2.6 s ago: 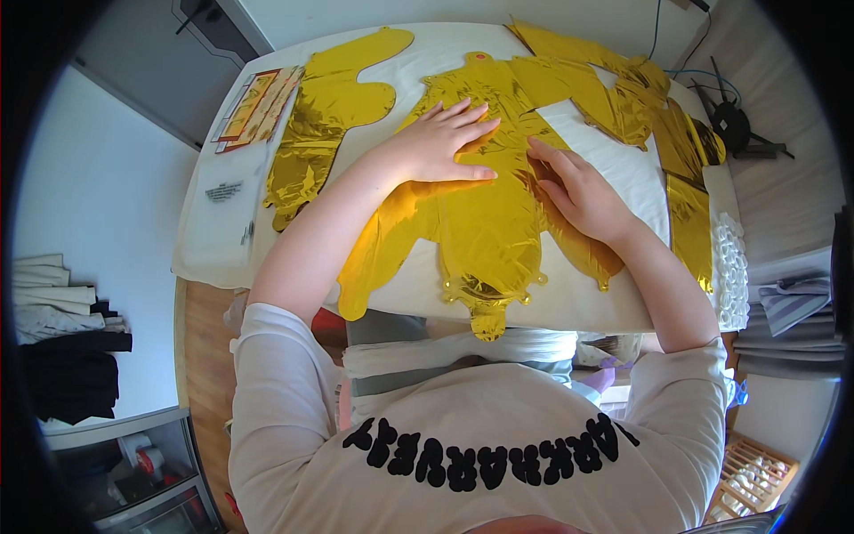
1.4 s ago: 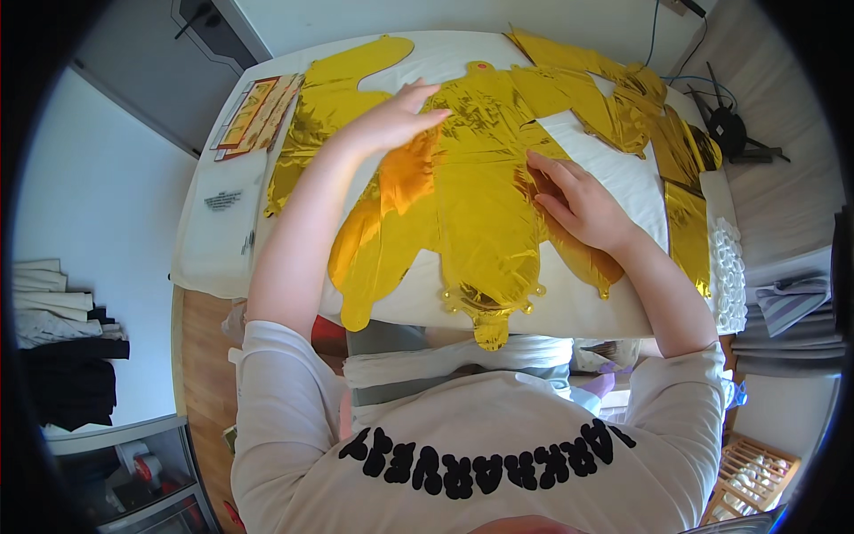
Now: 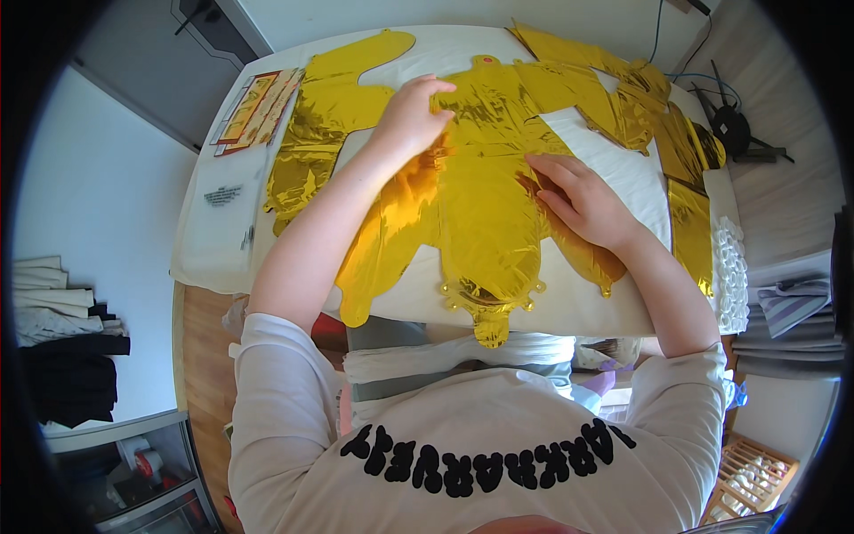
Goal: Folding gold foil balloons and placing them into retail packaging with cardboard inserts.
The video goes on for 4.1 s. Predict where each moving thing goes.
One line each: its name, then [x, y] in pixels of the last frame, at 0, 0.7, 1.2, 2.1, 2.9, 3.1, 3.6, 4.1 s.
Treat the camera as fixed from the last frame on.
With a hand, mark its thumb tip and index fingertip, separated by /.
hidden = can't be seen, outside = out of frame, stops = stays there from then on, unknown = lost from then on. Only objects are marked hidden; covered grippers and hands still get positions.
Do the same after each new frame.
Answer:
left hand: [447, 113]/[449, 90] [460, 142]/[454, 102] [466, 155]/[454, 106] [431, 129]/[432, 118] [417, 92]/[422, 88] [437, 92]/[441, 75] [489, 176]/[495, 121] [495, 169]/[494, 114]
right hand: [548, 195]/[534, 156] [548, 195]/[530, 175] [548, 195]/[531, 172] [549, 194]/[535, 160] unknown

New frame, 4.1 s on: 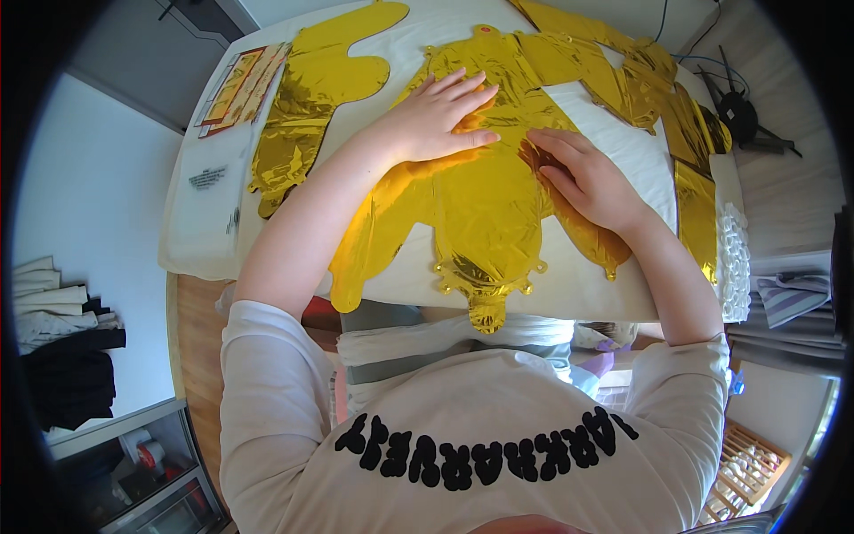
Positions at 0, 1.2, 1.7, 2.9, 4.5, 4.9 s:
large gold foil balloon: [480, 174] [505, 163] [502, 162] [513, 163] [499, 167] [501, 167]
right hand: [551, 171]/[534, 135] [562, 56]/[587, 40] [556, 38]/[563, 39] [545, 50]/[562, 46] [494, 55]/[495, 50] [495, 60]/[500, 49]

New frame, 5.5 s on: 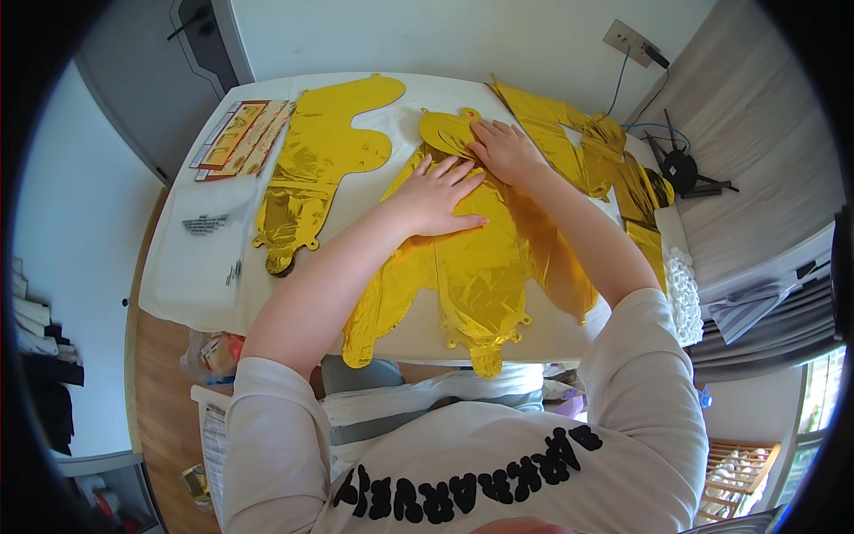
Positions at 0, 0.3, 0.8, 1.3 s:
right hand: [471, 144]/[476, 127] [465, 148]/[474, 120] [544, 186]/[558, 179] [573, 240]/[556, 232]

